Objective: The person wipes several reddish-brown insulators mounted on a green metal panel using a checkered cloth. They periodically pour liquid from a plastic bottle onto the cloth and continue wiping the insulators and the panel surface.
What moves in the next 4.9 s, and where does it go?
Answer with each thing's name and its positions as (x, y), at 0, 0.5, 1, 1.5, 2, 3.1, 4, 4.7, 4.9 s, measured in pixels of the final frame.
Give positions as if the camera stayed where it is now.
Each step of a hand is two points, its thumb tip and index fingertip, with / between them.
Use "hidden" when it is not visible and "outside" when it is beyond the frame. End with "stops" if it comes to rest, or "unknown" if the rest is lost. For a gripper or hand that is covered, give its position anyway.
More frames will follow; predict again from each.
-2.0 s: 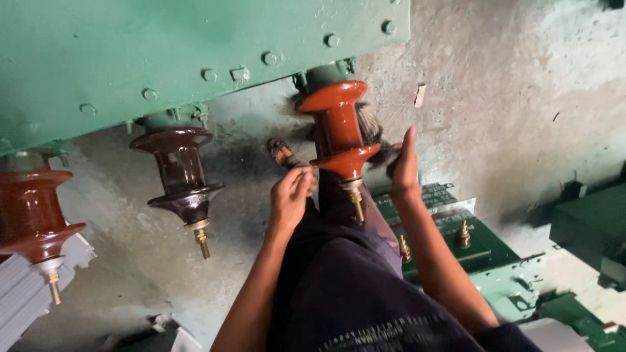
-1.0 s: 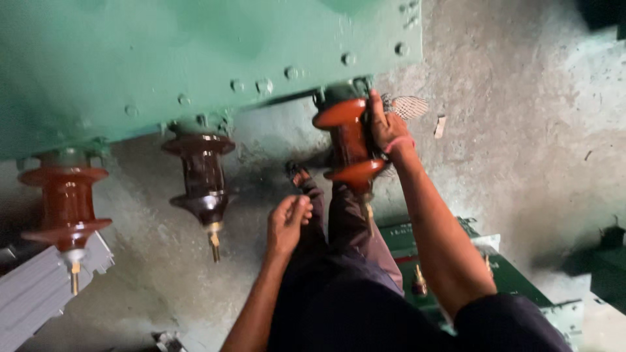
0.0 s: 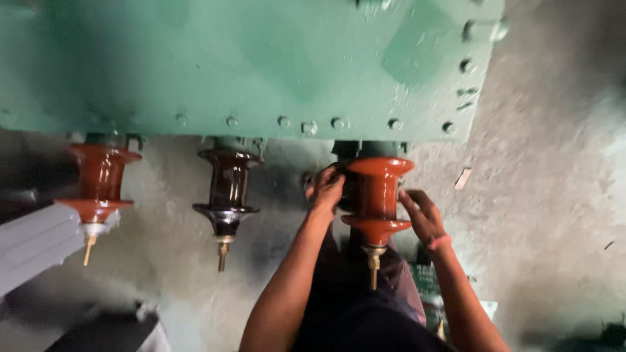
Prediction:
checkered cloth: (346, 181) (393, 195) outside outside outside outside hidden outside outside
left hand: (353, 160)/(361, 155) (414, 211)/(414, 191) (609, 243)/(587, 210) outside outside outside unknown
right hand: (407, 194)/(404, 195) (467, 258)/(463, 227) outside outside outside outside outside outside outside

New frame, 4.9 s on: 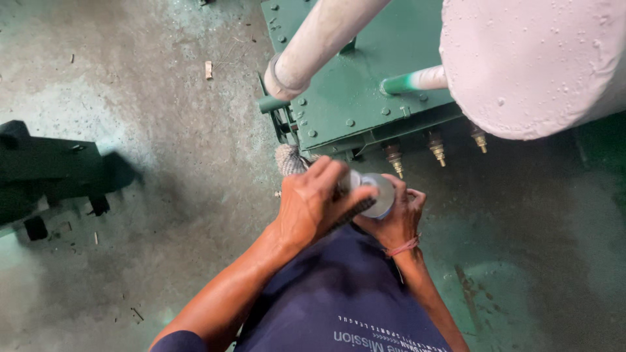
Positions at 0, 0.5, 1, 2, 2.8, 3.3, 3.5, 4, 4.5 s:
checkered cloth: (291, 161) (293, 156) (310, 165) (323, 257) (361, 243) (358, 230) (340, 273) (318, 245) (274, 203)
clear plastic bottle with blue label: (375, 197) (426, 220) (407, 206) (454, 252) (411, 224) (424, 247) (452, 254) (406, 221) (404, 206)
white bottle cap: (349, 181) (346, 128) (343, 93) stops
left hand: (367, 179)/(345, 161) (345, 119)/(342, 112) (310, 141)/(311, 142) (351, 218)/(349, 197) (337, 197)/(344, 173) (337, 218)/(349, 195) (356, 217)/(365, 196) (328, 196)/(335, 176) (331, 139)/(317, 138)
right hand: (352, 212)/(385, 178) (398, 227)/(437, 210) (390, 225)/(414, 182) (419, 255)/(432, 207) (397, 235)/(404, 180) (409, 258)/(412, 207) (424, 258)/(428, 207) (393, 231)/(395, 181) (393, 224)/(405, 184)

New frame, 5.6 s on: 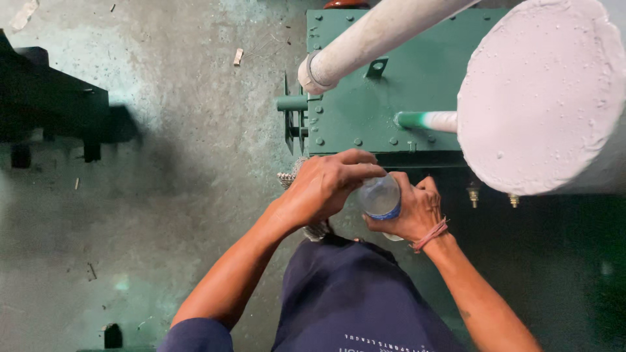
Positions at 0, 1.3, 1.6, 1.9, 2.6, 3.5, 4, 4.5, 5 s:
checkered cloth: (298, 181) (283, 235) (285, 223) (284, 199) (338, 227) (425, 185) (417, 188) (405, 186) (388, 199)
clear plastic bottle with blue label: (380, 198) (383, 65) (381, 64) (380, 67) (366, 77) stops
white bottle cap: (370, 180) (411, 11) (405, 4) (402, 0) hidden hidden hidden hidden hidden
left hand: (363, 185)/(372, 164) (283, 215)/(285, 208) (283, 216)/(283, 209) (283, 216)/(284, 207) (331, 223)/(329, 213) (378, 172)/(364, 172) (393, 172)/(381, 169) (392, 168)/(391, 169) (389, 167)/(381, 171)
right hand: (366, 219)/(388, 179) (370, 76)/(407, 54) (365, 73)/(404, 50) (361, 72)/(406, 42) (362, 241)/(361, 231) (435, 170)/(446, 164) (463, 118)/(480, 102) stops

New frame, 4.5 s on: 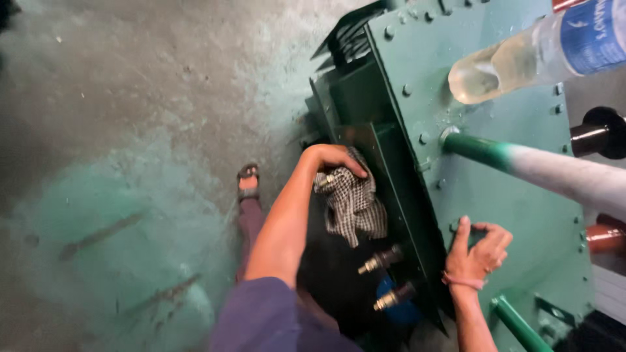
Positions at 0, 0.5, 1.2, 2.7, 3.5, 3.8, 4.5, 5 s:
checkered cloth: (352, 200) (325, 191) (349, 209) (268, 228) (339, 179) (334, 182) (348, 173) (329, 174)
left hand: (368, 177)/(365, 176) (362, 175)/(353, 168) (371, 186)/(368, 188) (307, 205)/(314, 221) (351, 155)/(348, 149) (363, 186)/(361, 180) (353, 179)/(350, 172) (362, 183)/(359, 175)

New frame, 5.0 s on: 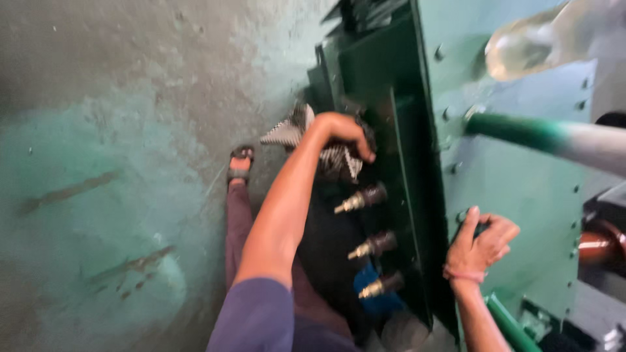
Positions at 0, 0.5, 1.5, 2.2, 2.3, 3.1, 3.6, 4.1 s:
checkered cloth: (331, 149) (313, 147) (300, 170) (318, 240) (349, 234) (368, 231) (378, 198) (348, 241)
left hand: (365, 162)/(363, 153) (359, 147)/(355, 134) (315, 146)/(319, 138) (338, 224)/(330, 237) (353, 225)/(347, 234) (384, 206)/(377, 193) (378, 207)/(380, 186) (366, 205)/(361, 193)
right hand: (472, 211)/(483, 220) (473, 209)/(482, 220) (471, 202)/(489, 212) (337, 270)/(343, 261) (354, 265)/(360, 255) (396, 237)/(400, 240) (380, 230)/(398, 222) (363, 232)/(367, 227)

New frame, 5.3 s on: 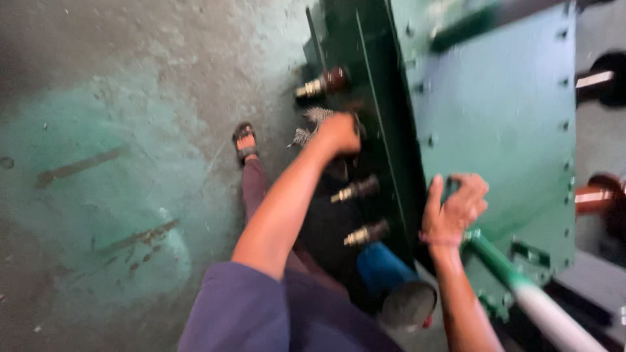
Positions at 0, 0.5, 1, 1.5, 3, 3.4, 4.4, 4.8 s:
checkered cloth: (323, 127) (337, 151) (332, 159) (324, 143) (337, 155) (339, 157) (330, 131) (329, 127)
left hand: (358, 149)/(354, 127) (364, 161)/(361, 157) (358, 152)/(357, 144) (358, 147)/(352, 135) (371, 162)/(373, 165) (370, 166)/(373, 171) (355, 152)/(348, 144) (356, 157)/(355, 150)
right hand: (436, 181)/(455, 179) (436, 182)/(457, 179) (439, 182)/(459, 182) (440, 186)/(460, 187) stops

